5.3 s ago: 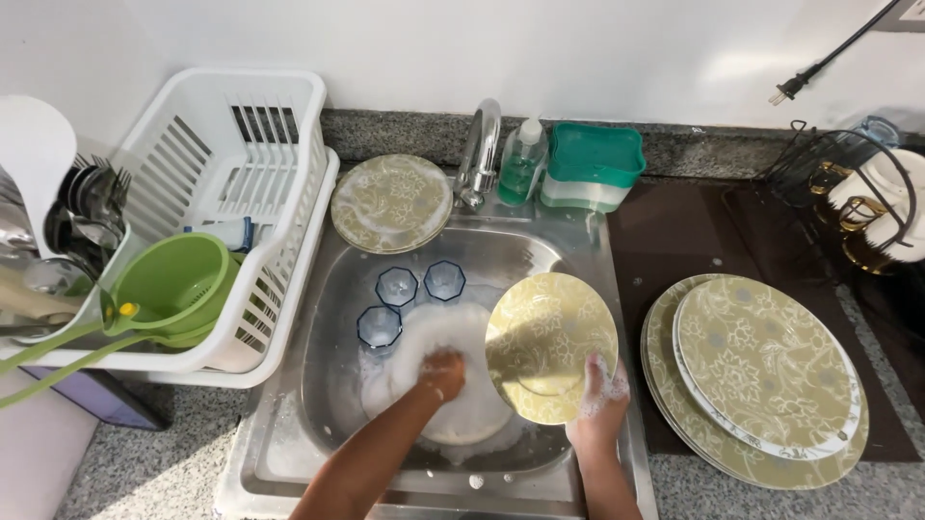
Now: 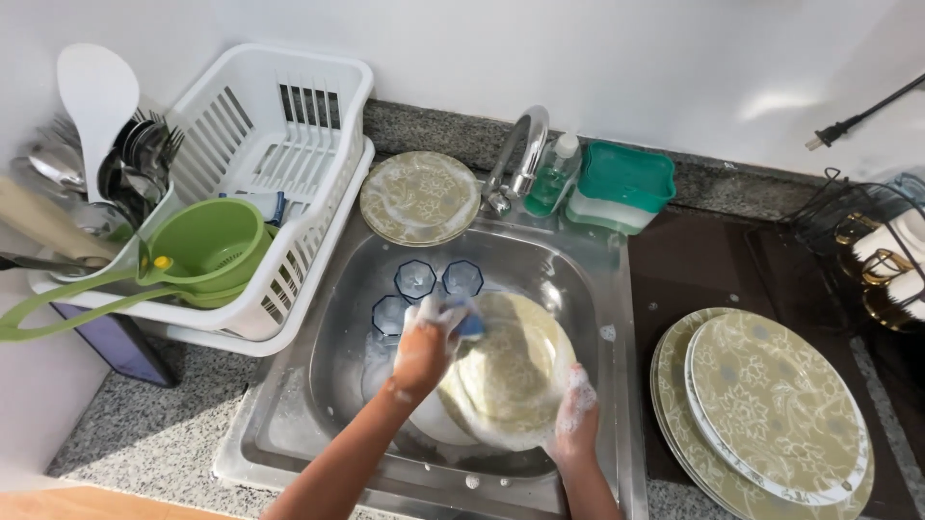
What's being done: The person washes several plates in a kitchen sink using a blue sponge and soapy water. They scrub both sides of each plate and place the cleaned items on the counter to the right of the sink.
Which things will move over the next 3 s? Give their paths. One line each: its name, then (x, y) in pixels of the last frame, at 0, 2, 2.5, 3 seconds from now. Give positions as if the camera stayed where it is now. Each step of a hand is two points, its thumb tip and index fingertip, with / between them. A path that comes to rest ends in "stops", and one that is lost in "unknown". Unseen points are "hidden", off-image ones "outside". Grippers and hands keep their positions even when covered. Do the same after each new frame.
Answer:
green floral plate with white underside: (507, 370) (514, 367) (522, 357) (546, 354)
blue soapy sponge: (461, 321) (475, 347) (487, 383) (503, 368)
left hand: (465, 338)/(470, 312) (473, 350)/(472, 342) (476, 359)/(484, 352) (507, 366)/(508, 355)
right hand: (572, 368)/(548, 369) (573, 369)/(558, 365) (588, 366)/(570, 359) (577, 382)/(604, 365)

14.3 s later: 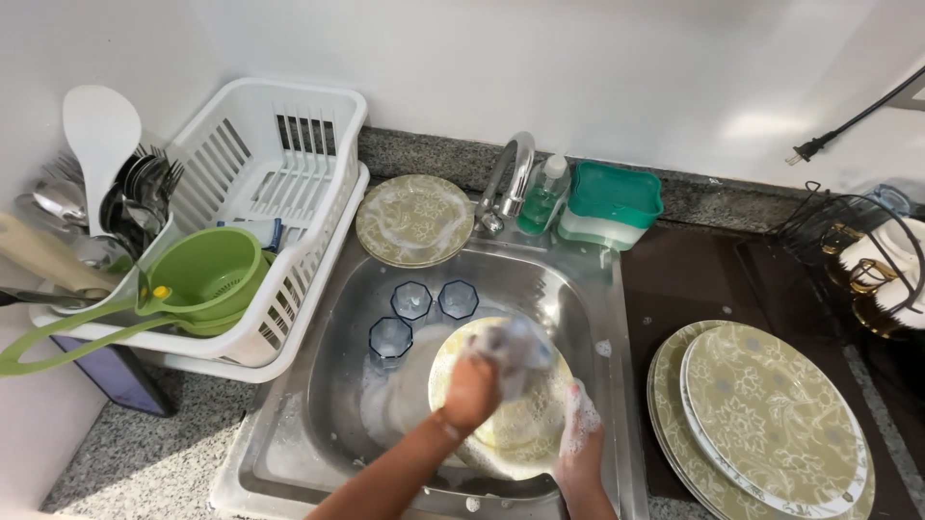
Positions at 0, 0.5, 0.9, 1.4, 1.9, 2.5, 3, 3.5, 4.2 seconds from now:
green floral plate with white underside: (504, 397) (506, 388) (510, 386) (522, 371) (517, 366) (552, 370) (549, 373) (531, 381) (529, 378)
blue soapy sponge: (520, 352) (455, 352) (540, 429) (481, 376) (434, 356) (456, 383) (472, 403) (494, 353) (496, 389)
left hand: (484, 343)/(497, 336) (452, 368)/(445, 351) (522, 429)/(527, 394) (493, 413)/(481, 394) (457, 350)/(456, 343) (456, 395)/(461, 377) (472, 408)/(482, 368) (480, 358)/(477, 342) (491, 408)/(495, 378)
right hand: (576, 388)/(556, 385) (577, 383)/(556, 387) (553, 410)/(583, 380) (505, 367)/(528, 332) (563, 407)/(582, 360) (616, 375)/(594, 389) (611, 376)/(587, 388) (596, 374)/(574, 388) (597, 372)/(580, 373)

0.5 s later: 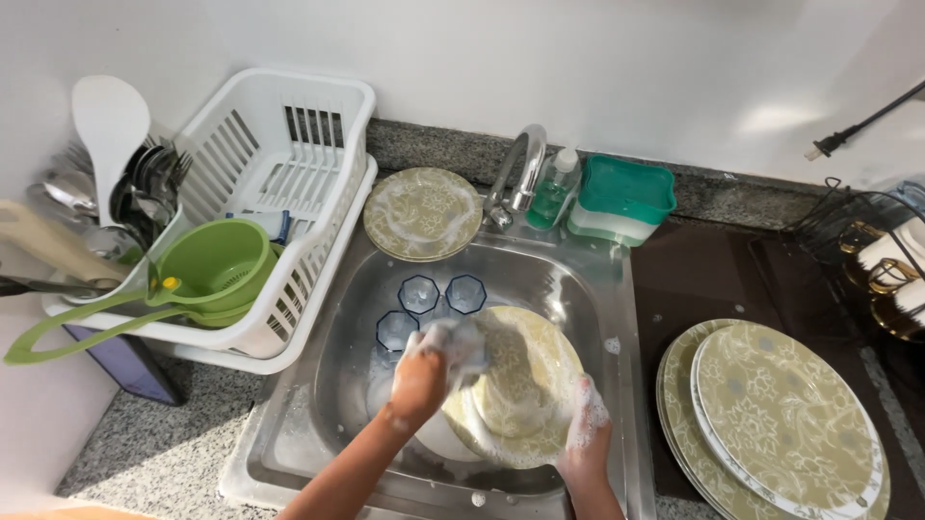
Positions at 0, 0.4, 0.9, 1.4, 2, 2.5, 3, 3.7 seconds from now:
green floral plate with white underside: (512, 386) (515, 383) (528, 369) (523, 363) (558, 367) (555, 370) (537, 378) (535, 375)
blue soapy sponge: (460, 348) (545, 427) (486, 372) (439, 352) (460, 379) (476, 400) (499, 349) (501, 386)
left hand: (457, 365)/(450, 347) (527, 426)/(533, 391) (498, 410)/(486, 390) (462, 346)/(462, 339) (460, 391)/(465, 372) (477, 405)/(487, 364) (485, 354)/(482, 338) (496, 404)/(500, 375)
right hand: (584, 381)/(562, 385) (559, 408)/(589, 379) (511, 365)/(534, 330) (568, 405)/(588, 358) (623, 374)/(600, 387) (618, 375)/(594, 386) (603, 372)/(580, 386) (604, 370)/(586, 371)

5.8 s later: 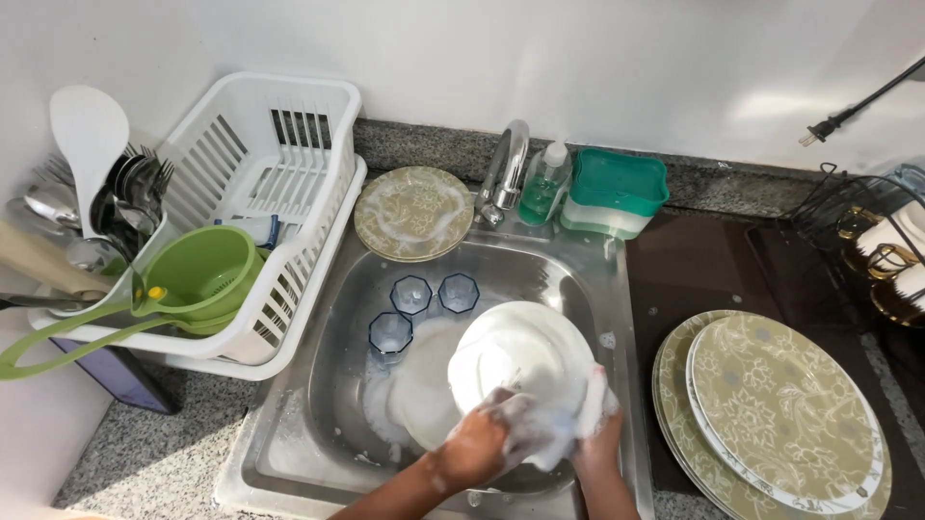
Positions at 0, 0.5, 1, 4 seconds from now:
blue soapy sponge: (539, 429) (484, 339) (483, 379) (483, 335)
left hand: (527, 421)/(538, 418) (470, 334)/(491, 319) (486, 387)/(498, 368) (478, 349)/(491, 340)
right hand: (591, 368)/(568, 396) (587, 365)/(560, 387) (595, 362)/(564, 377) (595, 367)/(555, 369)

